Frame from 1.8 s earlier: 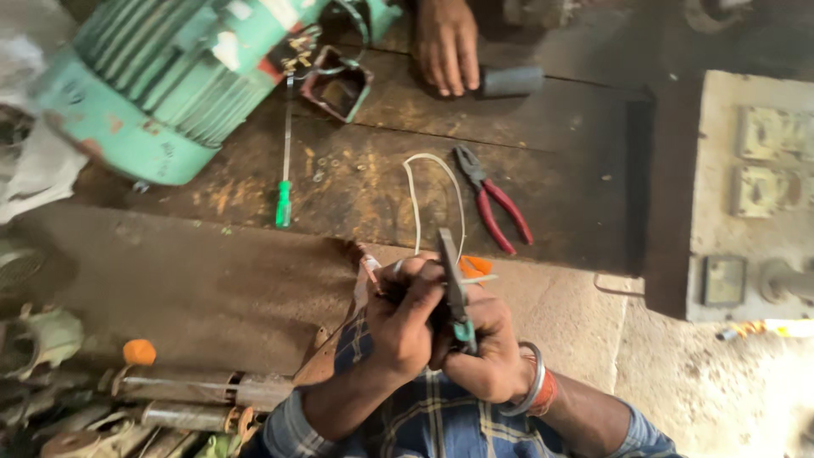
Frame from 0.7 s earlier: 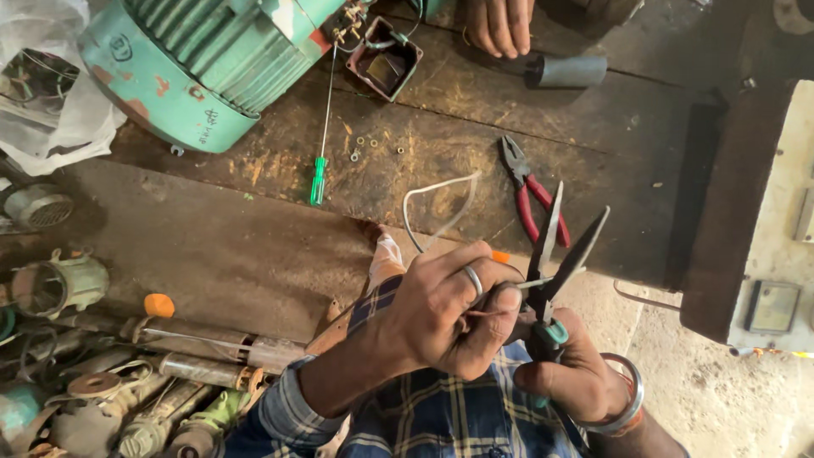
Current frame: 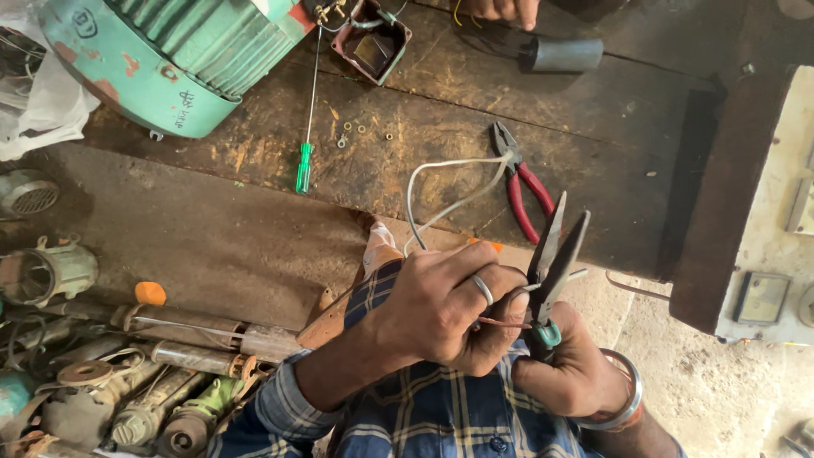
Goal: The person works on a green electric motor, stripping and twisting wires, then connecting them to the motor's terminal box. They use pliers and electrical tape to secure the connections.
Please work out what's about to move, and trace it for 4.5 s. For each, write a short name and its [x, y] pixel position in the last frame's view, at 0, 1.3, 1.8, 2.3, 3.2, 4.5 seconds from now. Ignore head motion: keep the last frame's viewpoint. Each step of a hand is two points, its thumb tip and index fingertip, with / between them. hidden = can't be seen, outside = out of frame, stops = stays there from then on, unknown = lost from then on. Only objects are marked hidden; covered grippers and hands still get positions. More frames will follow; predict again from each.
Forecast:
green-handled long-nose pliers: [539, 309] [526, 370] [607, 206] [598, 224] stops
white insulated wire: [432, 191] [429, 302] [384, 284] [394, 326] [444, 287] [413, 247]
left hand: [522, 299]/[519, 287] [428, 259]/[402, 301] [390, 283]/[383, 333] [404, 325]/[394, 358] [434, 290]/[439, 291] [431, 252]/[426, 255]
right hand: [525, 367]/[529, 337] [571, 316]/[555, 326] [581, 233]/[602, 221] [441, 356]/[427, 342] [457, 313]/[457, 287] [482, 266]/[470, 270]

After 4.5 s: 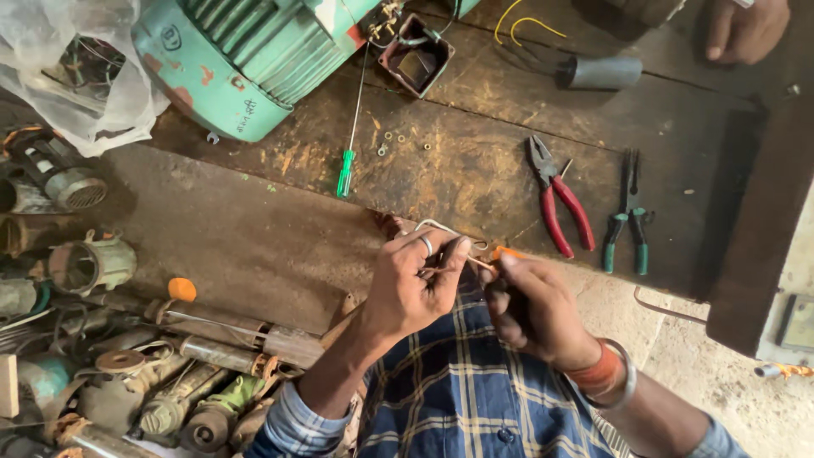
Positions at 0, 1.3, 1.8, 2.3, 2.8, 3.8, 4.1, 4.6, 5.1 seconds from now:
red-handled combination pliers: [556, 193] [556, 193] [556, 193] [556, 193] [556, 193] [556, 193] [461, 158] [574, 282] [593, 322]
white insulated wire: [445, 239] [439, 239] [472, 257] [444, 227] [461, 280] [398, 272] [398, 264] [422, 266] [471, 281]
left hand: [466, 241]/[459, 245] [459, 245]/[453, 251] [466, 246]/[452, 270] [466, 247]/[460, 252] [465, 272]/[466, 290] [405, 266]/[415, 277] [412, 266]/[416, 276] [441, 267]/[449, 282] [484, 300]/[483, 316]
right hand: [509, 262]/[496, 266] [500, 262]/[485, 279] [494, 272]/[494, 263] [495, 264]/[493, 258] [494, 299]/[475, 294] [458, 204]/[488, 193] [455, 182]/[478, 165] [599, 290]/[604, 271] [605, 319]/[631, 311]

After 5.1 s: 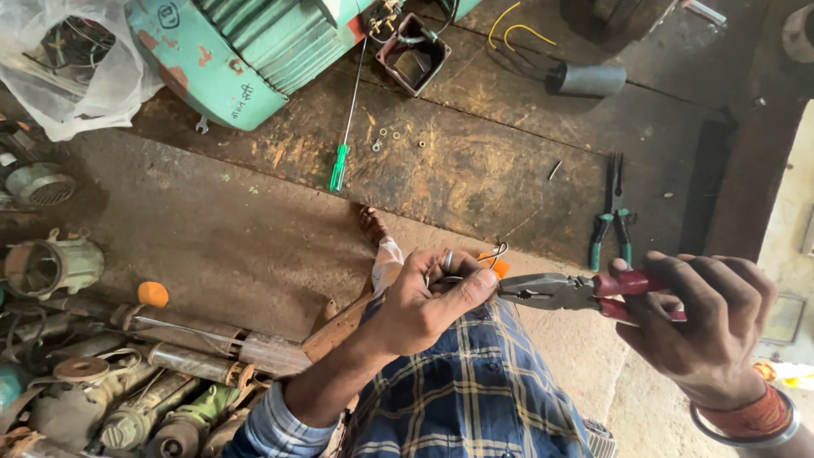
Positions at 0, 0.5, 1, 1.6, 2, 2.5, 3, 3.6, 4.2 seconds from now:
red-handled combination pliers: [595, 293] [598, 293] [595, 327] [576, 237] [523, 136] stops
white insulated wire: [473, 265] [472, 264] [452, 239] [470, 249] [428, 253] [423, 251] [498, 240] [508, 200] [458, 158]
roll of electrical tape: hidden hidden hidden hidden hidden hidden hidden [493, 116] [506, 126]
left hand: [487, 281]/[485, 299] [491, 279]/[491, 289] [509, 290]/[504, 292] [428, 224]/[435, 251] [447, 278]/[460, 282] [377, 333]/[367, 326] [400, 281]/[398, 272] [399, 209]/[406, 207] [423, 178]/[422, 168]
right hand: [598, 300]/[623, 288] [618, 310]/[627, 291] [632, 362]/[608, 351] [578, 276]/[581, 253] [513, 249]/[502, 215] [404, 353]/[390, 338] [503, 185]/[497, 174] [485, 129]/[497, 97] [439, 220]/[434, 189]

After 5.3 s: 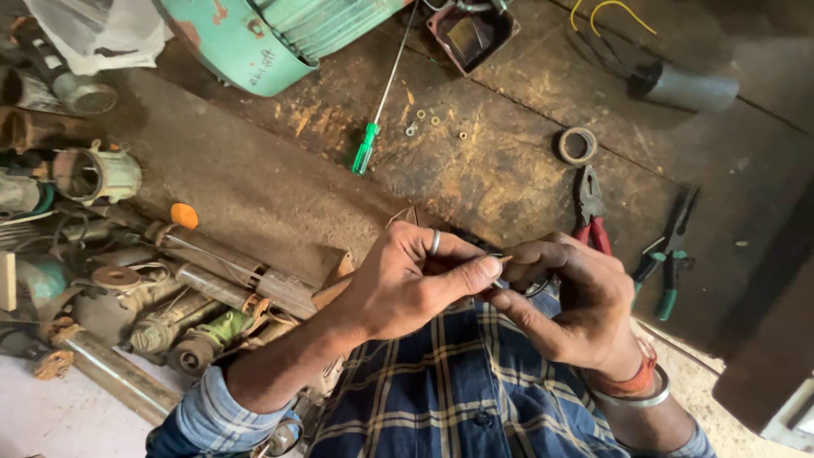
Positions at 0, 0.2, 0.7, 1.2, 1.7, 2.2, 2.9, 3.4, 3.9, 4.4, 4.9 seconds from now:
white insulated wire: [504, 265] [499, 258] [488, 269] [487, 264] [502, 280] [504, 272] [501, 273] [507, 271] [518, 268] [530, 269] [530, 270]
left hand: [497, 266]/[505, 270] [484, 289]/[484, 282] [474, 298]/[469, 310] [471, 300]/[462, 321] [484, 303]/[494, 268] [489, 281]/[493, 263] [484, 279]/[485, 263] [498, 296]/[495, 276] [489, 289]/[505, 266] [491, 276]/[520, 258] [507, 276]/[518, 253]
right hand: [495, 294]/[513, 260] [506, 292]/[515, 264] [502, 305]/[500, 283] [495, 307]/[493, 301] [516, 293]/[517, 281] [513, 294]/[509, 274] [512, 283]/[513, 272] [510, 278]/[522, 273] [535, 273]/[538, 263] [546, 272]/[534, 263] [539, 274]/[541, 259]

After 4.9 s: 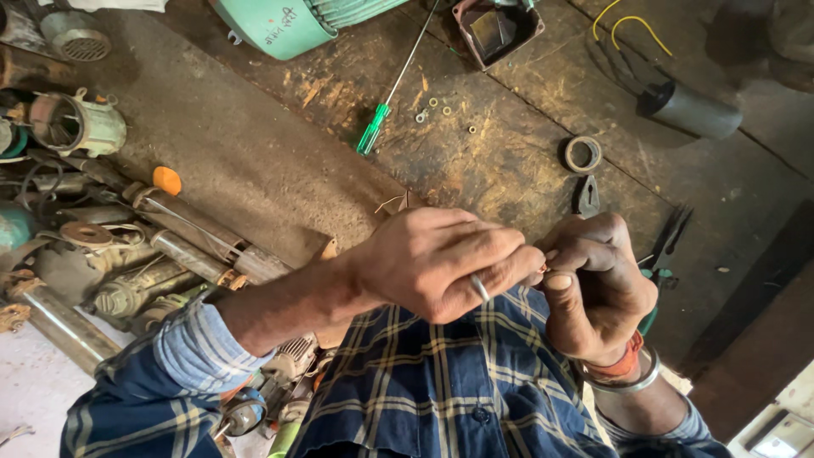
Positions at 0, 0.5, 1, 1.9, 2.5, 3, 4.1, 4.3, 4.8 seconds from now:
white insulated wire: [543, 267] [559, 264] [556, 214] [486, 187] [492, 158] [494, 153] [498, 134] [500, 135] [496, 172]
left hand: [520, 270]/[535, 248] [544, 281]/[544, 263] [546, 213]/[557, 202] [463, 95]/[461, 79] outside outside [481, 9]/outside outside [495, 128]/[514, 108]
right hand: [551, 272]/[552, 258] [558, 267]/[564, 262] [574, 227]/[556, 217] [522, 19]/[531, 1] outside outside outside outside [527, 124]/[537, 106]

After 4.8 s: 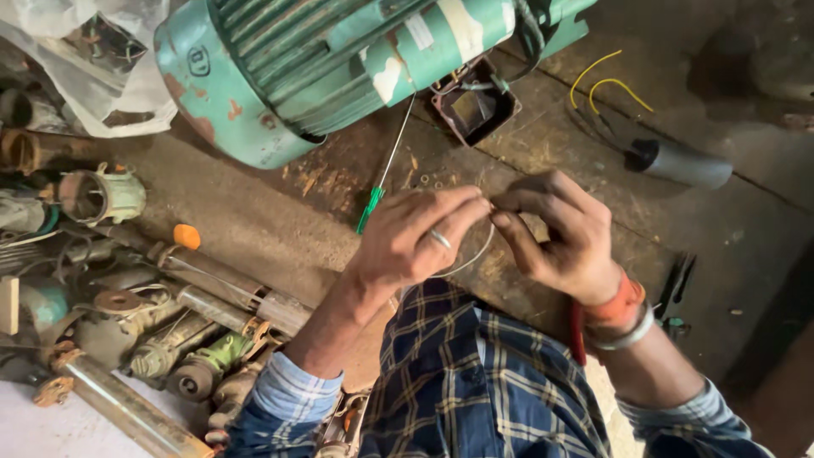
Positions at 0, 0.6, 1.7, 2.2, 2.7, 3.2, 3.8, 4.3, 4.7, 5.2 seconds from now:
white insulated wire: [473, 257] [501, 284] [465, 244] [458, 222] [467, 207] [467, 208] [463, 199] [468, 196] [467, 195] [468, 207]
left hand: [469, 213]/[482, 199] [489, 304]/[491, 301] [444, 101]/[435, 92] [445, 77]/[439, 77] [435, 86]/[430, 69] [440, 86]/[434, 74] [438, 85]/[433, 71] [442, 85]/[439, 68] [436, 88]/[437, 71] [448, 70]/[440, 67]
right hand: [496, 211]/[502, 198] [512, 284]/[514, 275] [477, 91]/[480, 89] [462, 83]/[464, 70] [461, 85]/[464, 57] [462, 78]/[465, 62] [462, 69]/[466, 52] [466, 77]/[470, 61] [464, 75]/[467, 55] [468, 76]/[475, 61]

